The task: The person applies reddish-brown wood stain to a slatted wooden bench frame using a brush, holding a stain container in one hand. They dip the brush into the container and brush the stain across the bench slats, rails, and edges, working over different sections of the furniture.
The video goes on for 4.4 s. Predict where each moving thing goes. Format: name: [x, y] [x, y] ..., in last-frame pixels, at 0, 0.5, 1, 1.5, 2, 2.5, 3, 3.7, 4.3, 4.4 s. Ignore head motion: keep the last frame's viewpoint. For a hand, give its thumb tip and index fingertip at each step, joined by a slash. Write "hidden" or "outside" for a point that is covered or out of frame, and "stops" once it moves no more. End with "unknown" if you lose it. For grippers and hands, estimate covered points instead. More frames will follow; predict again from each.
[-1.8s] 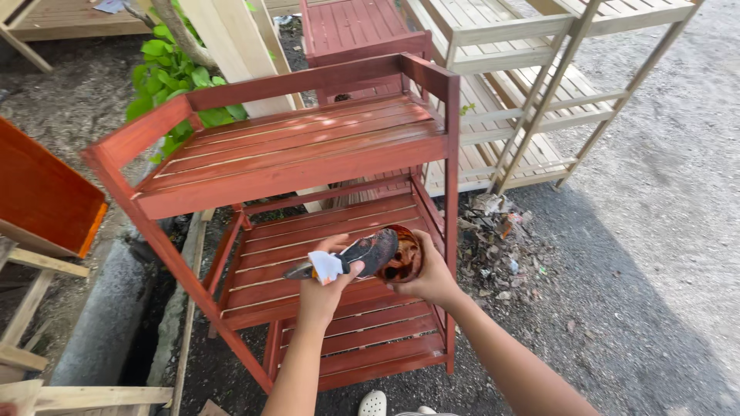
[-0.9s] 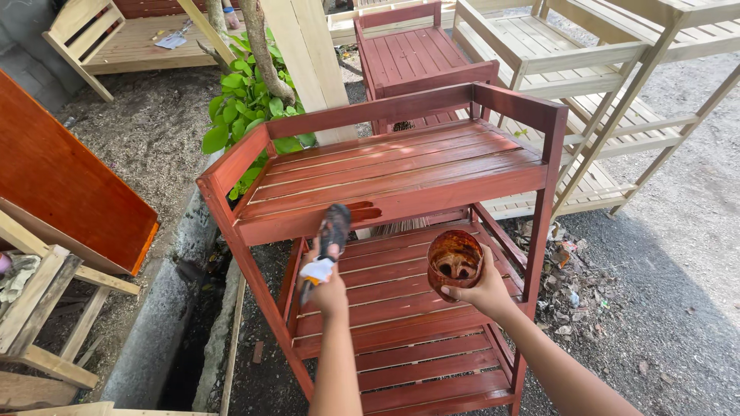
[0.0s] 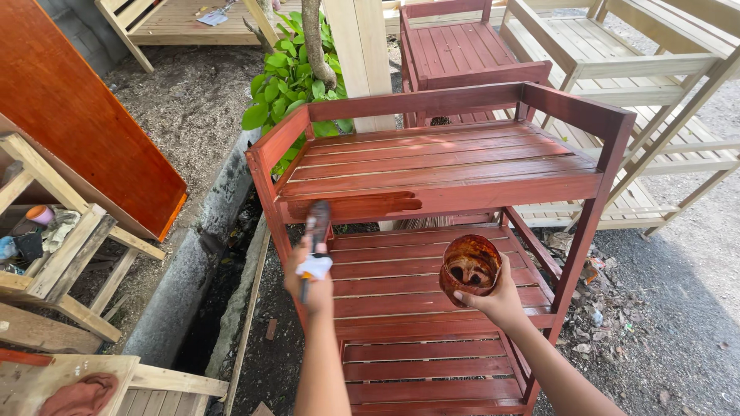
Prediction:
paintbrush with white cloth wrapped on handle: [314, 248] [310, 259] [305, 256] [322, 236] [496, 226] [682, 219] [687, 225] [695, 234] [677, 217] [648, 216]
round plastic container of reddish-brown stain: [469, 269] [447, 271] [440, 267] [479, 269] [604, 278] outside outside outside [723, 278] [703, 273]
left hand: [319, 244]/[312, 239] [314, 258]/[304, 254] [312, 250]/[300, 245] [334, 231]/[321, 228] [505, 227]/[496, 216] [695, 224]/[679, 211] [693, 227]/[686, 216] [695, 234]/[705, 221] [683, 221]/[688, 209] [652, 219]/[655, 209]
right hand: [457, 293]/[482, 253] [435, 297]/[459, 254] [429, 293]/[453, 250] [467, 294]/[488, 253] [595, 304]/[617, 260] outside outside outside [714, 304]/[728, 264] [691, 300]/[707, 261]

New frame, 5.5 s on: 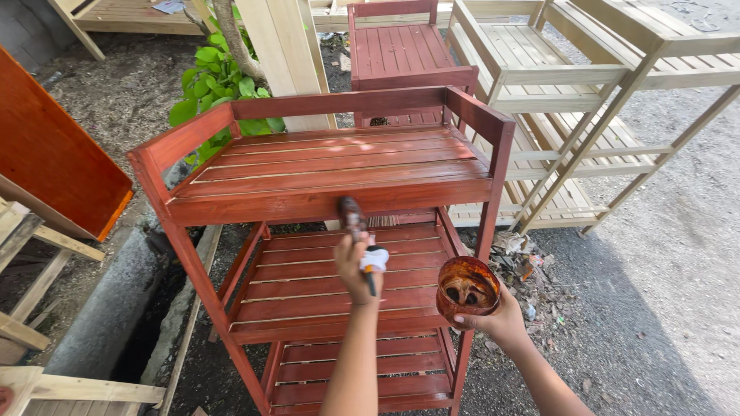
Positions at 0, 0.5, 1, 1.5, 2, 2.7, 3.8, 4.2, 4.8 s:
paintbrush with white cloth wrapped on handle: [363, 245] [523, 228] [420, 218] [245, 232] [128, 244] [155, 259] [505, 216] [550, 227] [466, 169]
round plastic container of reddish-brown stain: [467, 290] [570, 299] [506, 274] [417, 274] [353, 284] [332, 288] [573, 300] [605, 310] [612, 308]
left hand: [375, 248]/[367, 239] [536, 239]/[531, 220] [428, 220]/[424, 211] [254, 228]/[243, 225] [137, 239]/[122, 237] [164, 255]/[157, 248] [529, 226]/[514, 209] [567, 229]/[559, 221] [476, 160]/[459, 164]
right hand: [458, 317]/[474, 276] [558, 326]/[585, 289] [497, 303]/[512, 261] [406, 303]/[427, 257] [341, 314]/[362, 268] [318, 318]/[341, 273] [557, 325]/[581, 289] [595, 336]/[611, 295] [609, 335]/[618, 292]

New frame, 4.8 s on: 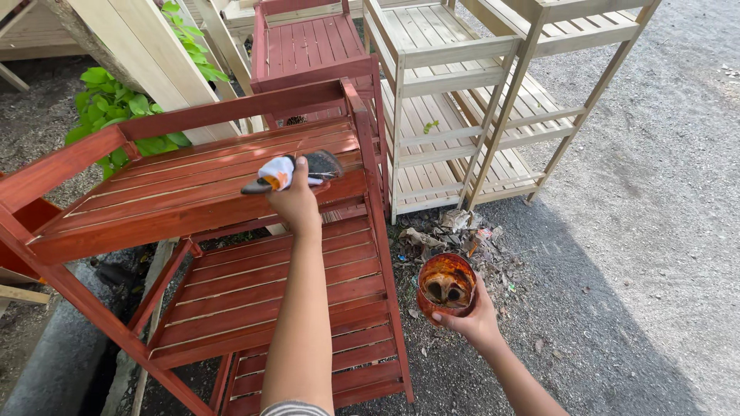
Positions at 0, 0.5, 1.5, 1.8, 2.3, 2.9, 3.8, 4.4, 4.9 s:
paintbrush with white cloth wrapped on handle: [294, 172] [291, 144] outside outside [3, 172] [175, 158] [130, 160] [323, 120] [284, 131]
round plastic container of reddish-brown stain: [446, 288] [366, 273] [195, 273] [213, 270] [212, 259] [207, 238] [284, 236] [366, 223] [349, 227]
left hand: [298, 163]/[288, 168] [295, 135]/[288, 135] outside outside [1, 183]/outside [167, 159]/[166, 159] [132, 162]/[129, 158] [326, 112]/[321, 112] [288, 126]/[284, 124]
right hand: [436, 315]/[457, 271] [354, 302]/[376, 256] [181, 303]/[207, 255] [198, 300]/[224, 254] [197, 289]/[224, 241] [193, 267]/[222, 218] [269, 264]/[298, 220] [351, 251]/[380, 208] [335, 256]/[361, 211]

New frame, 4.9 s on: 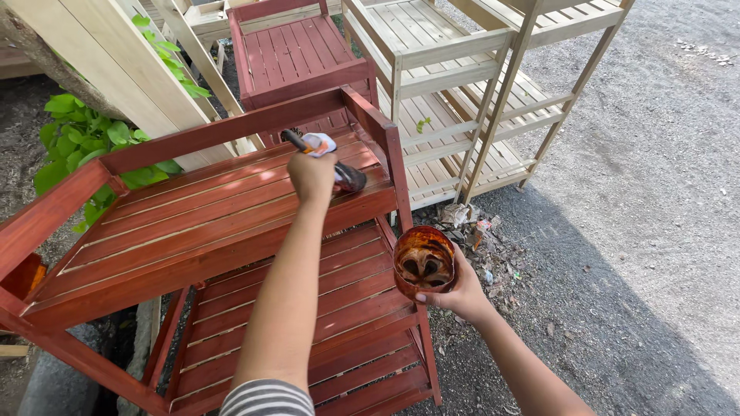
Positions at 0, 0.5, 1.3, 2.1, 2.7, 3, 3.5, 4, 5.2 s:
paintbrush with white cloth wrapped on handle: [326, 159] [174, 204] [435, 225] [439, 220] [447, 248] [433, 267] [436, 307] [440, 336] [435, 357]
round plastic container of reddish-brown stain: [424, 262] [432, 272] [513, 282] [529, 311] [527, 305] [518, 312] [520, 314] [502, 322] [493, 338]
left hand: [332, 154]/[324, 151] [185, 194]/[173, 193] [442, 232]/[440, 220] [445, 221]/[442, 208] [454, 252]/[453, 242] [441, 270]/[439, 258] [440, 320]/[440, 309] [448, 344]/[446, 339] [439, 367]/[441, 353]
right hand: [418, 298]/[430, 242] [424, 307]/[438, 252] [511, 312]/[517, 263] [529, 342]/[531, 287] [527, 337]/[532, 289] [515, 342]/[522, 293] [514, 340]/[524, 302] [496, 344]/[508, 308] [488, 360]/[498, 324]

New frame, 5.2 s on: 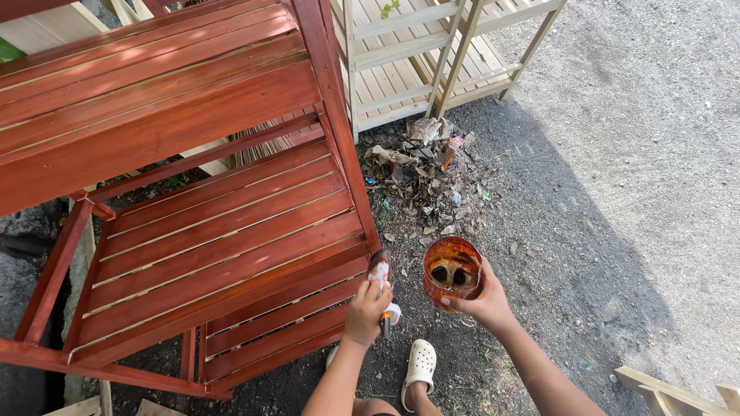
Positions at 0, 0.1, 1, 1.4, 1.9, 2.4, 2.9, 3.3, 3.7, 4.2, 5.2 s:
paintbrush with white cloth wrapped on handle: [383, 294] [376, 294] outside outside outside outside outside outside outside outside outside
round plastic container of reddish-brown stain: [452, 272] [444, 273] [176, 345] outside outside outside outside outside outside outside outside
left hand: [387, 304]/[390, 289] [380, 302]/[385, 287] outside outside outside outside outside outside outside outside outside
right hand: [444, 300]/[460, 254] [438, 302]/[453, 258] [174, 393]/[186, 312] outside outside outside outside outside outside outside outside

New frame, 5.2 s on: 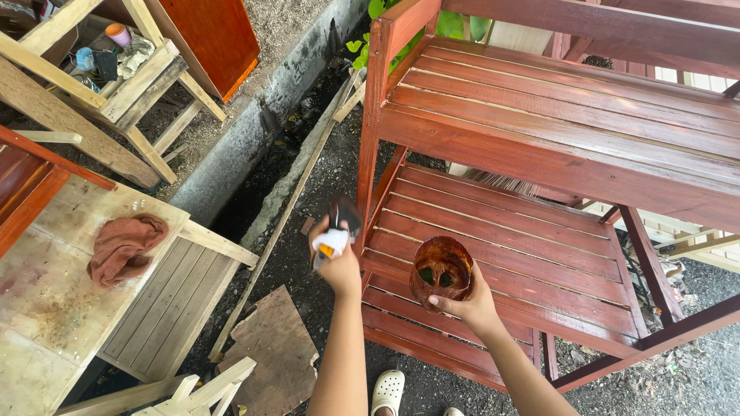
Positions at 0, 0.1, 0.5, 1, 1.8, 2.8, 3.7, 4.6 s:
paintbrush with white cloth wrapped on handle: [335, 232] [340, 207] [347, 266] [348, 300] [374, 273] outside outside outside
round plastic container of reddish-brown stain: [442, 272] [444, 272] [445, 284] [456, 299] [527, 339] [613, 405] [703, 402] outside
left hand: [347, 227]/[332, 221] [352, 203]/[337, 196] [352, 258]/[342, 258] [353, 287]/[338, 286] [386, 270]/[369, 255] outside [685, 320]/[678, 308] [660, 195]/[642, 184]
right hand: [431, 298]/[451, 254] [434, 298]/[453, 256] [438, 311]/[452, 268] [448, 327]/[463, 282] [522, 373]/[535, 318] outside/[615, 375] outside/[726, 375] outside

